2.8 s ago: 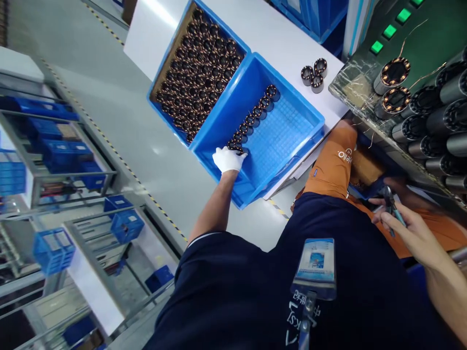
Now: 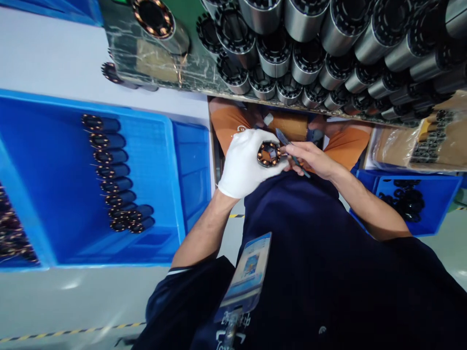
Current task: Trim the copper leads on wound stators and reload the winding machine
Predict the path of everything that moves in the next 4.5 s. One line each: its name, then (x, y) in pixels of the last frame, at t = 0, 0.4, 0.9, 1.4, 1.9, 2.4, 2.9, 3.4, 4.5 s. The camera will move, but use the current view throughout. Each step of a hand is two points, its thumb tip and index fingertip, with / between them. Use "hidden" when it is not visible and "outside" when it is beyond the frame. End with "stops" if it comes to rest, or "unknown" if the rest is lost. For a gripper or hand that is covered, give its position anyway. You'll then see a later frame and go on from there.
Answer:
blue-handled wire cutters: (290, 151) (326, 131) (331, 185) (336, 181) (333, 175) (334, 168) (343, 165) (305, 173) (307, 170)
copper-wound stator: (269, 155) (299, 155) (296, 176) (297, 173) (306, 167) (313, 168) (314, 175) (295, 186) (123, 203)
left hand: (286, 158)/(277, 142) (287, 182)/(278, 155) (317, 201)/(314, 174) (317, 192)/(310, 171) (318, 182)/(306, 167) (322, 183)/(322, 168) (334, 179)/(327, 181) (296, 211)/(297, 203) (143, 197)/(129, 203)
right hand: (280, 149)/(281, 159) (296, 178)/(299, 144) (343, 189)/(309, 168) (344, 181)/(313, 160) (340, 174)/(311, 155) (338, 171)/(314, 149) (325, 186)/(313, 155) (300, 191)/(302, 194) (304, 168)/(298, 174)

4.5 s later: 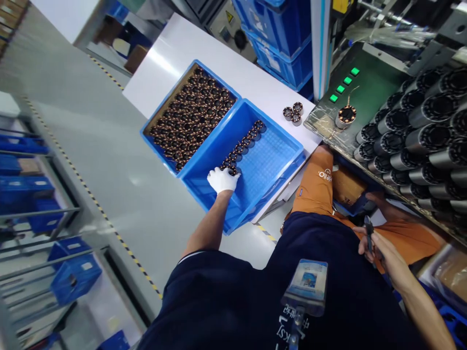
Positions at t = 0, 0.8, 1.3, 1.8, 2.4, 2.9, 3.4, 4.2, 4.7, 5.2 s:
blue-handled wire cutters: (369, 236) (383, 247) (416, 249) (417, 258) (375, 241) (439, 242) (427, 280) (379, 228) (406, 240) (411, 251)
copper-wound stator: (346, 117) (332, 120) (343, 150) (356, 183) (371, 221) (406, 244) (419, 252) (373, 229) (409, 238) (410, 256)
left hand: (240, 174)/(231, 172) (344, 115)/(331, 114) unknown
right hand: (370, 233)/(355, 232) (377, 255)/(369, 234) (400, 255)/(401, 219) (396, 260)/(403, 231) (376, 216)/(357, 216) (387, 267)/(388, 229) (422, 283)/(405, 242) (378, 232)/(365, 222) (406, 246)/(390, 220) (410, 255)/(396, 226)

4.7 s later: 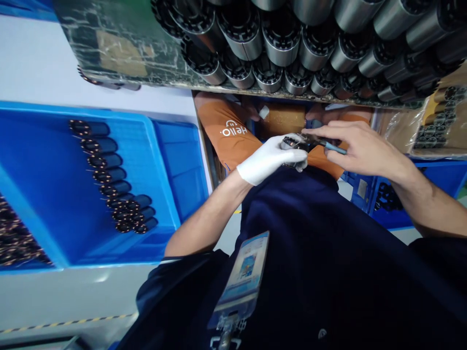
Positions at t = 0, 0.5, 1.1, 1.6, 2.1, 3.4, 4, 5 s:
blue-handled wire cutters: (323, 144) (322, 155) (333, 163) (326, 172) (319, 152) (284, 170) (207, 139) (142, 36)
copper-wound stator: (295, 150) (301, 170) (289, 167) (294, 173) (283, 165) (79, 201) outside hidden
left hand: (311, 158)/(304, 157) (313, 182)/(311, 167) (316, 184)/(309, 171) (313, 189)/(304, 177) unknown
right hand: (326, 150)/(302, 133) (324, 160)/(297, 139) (333, 165)/(302, 142) (327, 171)/(301, 155) (303, 184)/(295, 149) (268, 173)/(265, 165) (225, 184)/(204, 137) (347, 178)/(352, 172)

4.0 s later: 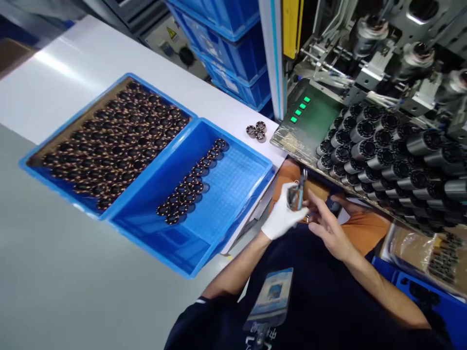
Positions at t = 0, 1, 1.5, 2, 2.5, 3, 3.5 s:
blue-handled wire cutters: (299, 192) (307, 150) stops
pair of steel stator cores: hidden hidden hidden (445, 263) outside outside (449, 257)
pair of black plastic end caps: hidden (363, 273) (371, 275) (393, 298) outside outside outside
left hand: (306, 204)/(300, 185) (406, 244)/(426, 245) outside/(453, 280) (447, 270)/(445, 266) outside outside outside/(452, 252)
right hand: (308, 223)/(307, 193) (359, 272)/(364, 267) (371, 272)/(371, 269) (390, 294)/(395, 292) outside outside (453, 279)/outside

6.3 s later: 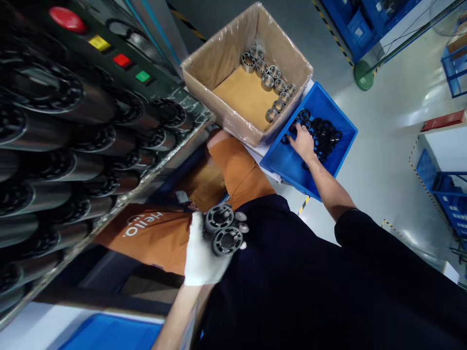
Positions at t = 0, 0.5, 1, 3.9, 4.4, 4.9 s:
pair of steel stator cores: hidden (218, 233) (203, 238) (70, 291) outside hidden
pair of black plastic end caps: (293, 131) (300, 135) (246, 179) (78, 287) hidden hidden
right hand: (290, 138)/(293, 129) (297, 140)/(298, 134) (233, 191)/(236, 188) (128, 308)/(97, 291) unknown

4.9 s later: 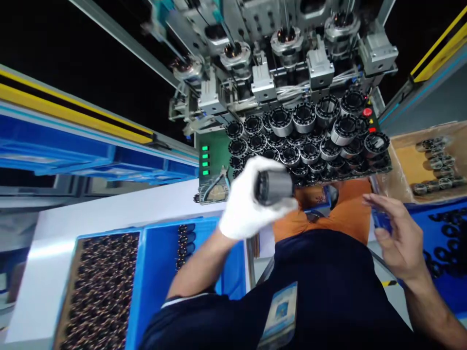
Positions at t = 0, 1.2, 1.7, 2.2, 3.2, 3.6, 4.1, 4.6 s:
pair of steel stator cores: (273, 187) (218, 124) (240, 126) hidden hidden hidden hidden hidden
pair of steel stator cores: hidden hidden hidden hidden (452, 189) (405, 226) (351, 220) (348, 218)
pair of black plastic end caps: hidden hidden hidden (449, 239) outside outside (382, 234) (371, 233)
left hand: (297, 209)/(282, 165) (236, 132)/(219, 101) (251, 144)/(228, 115) (435, 181)/(459, 153) (466, 184)/(459, 191) (408, 203)/(407, 204) (344, 201)/(361, 198) (358, 219)/(362, 203)

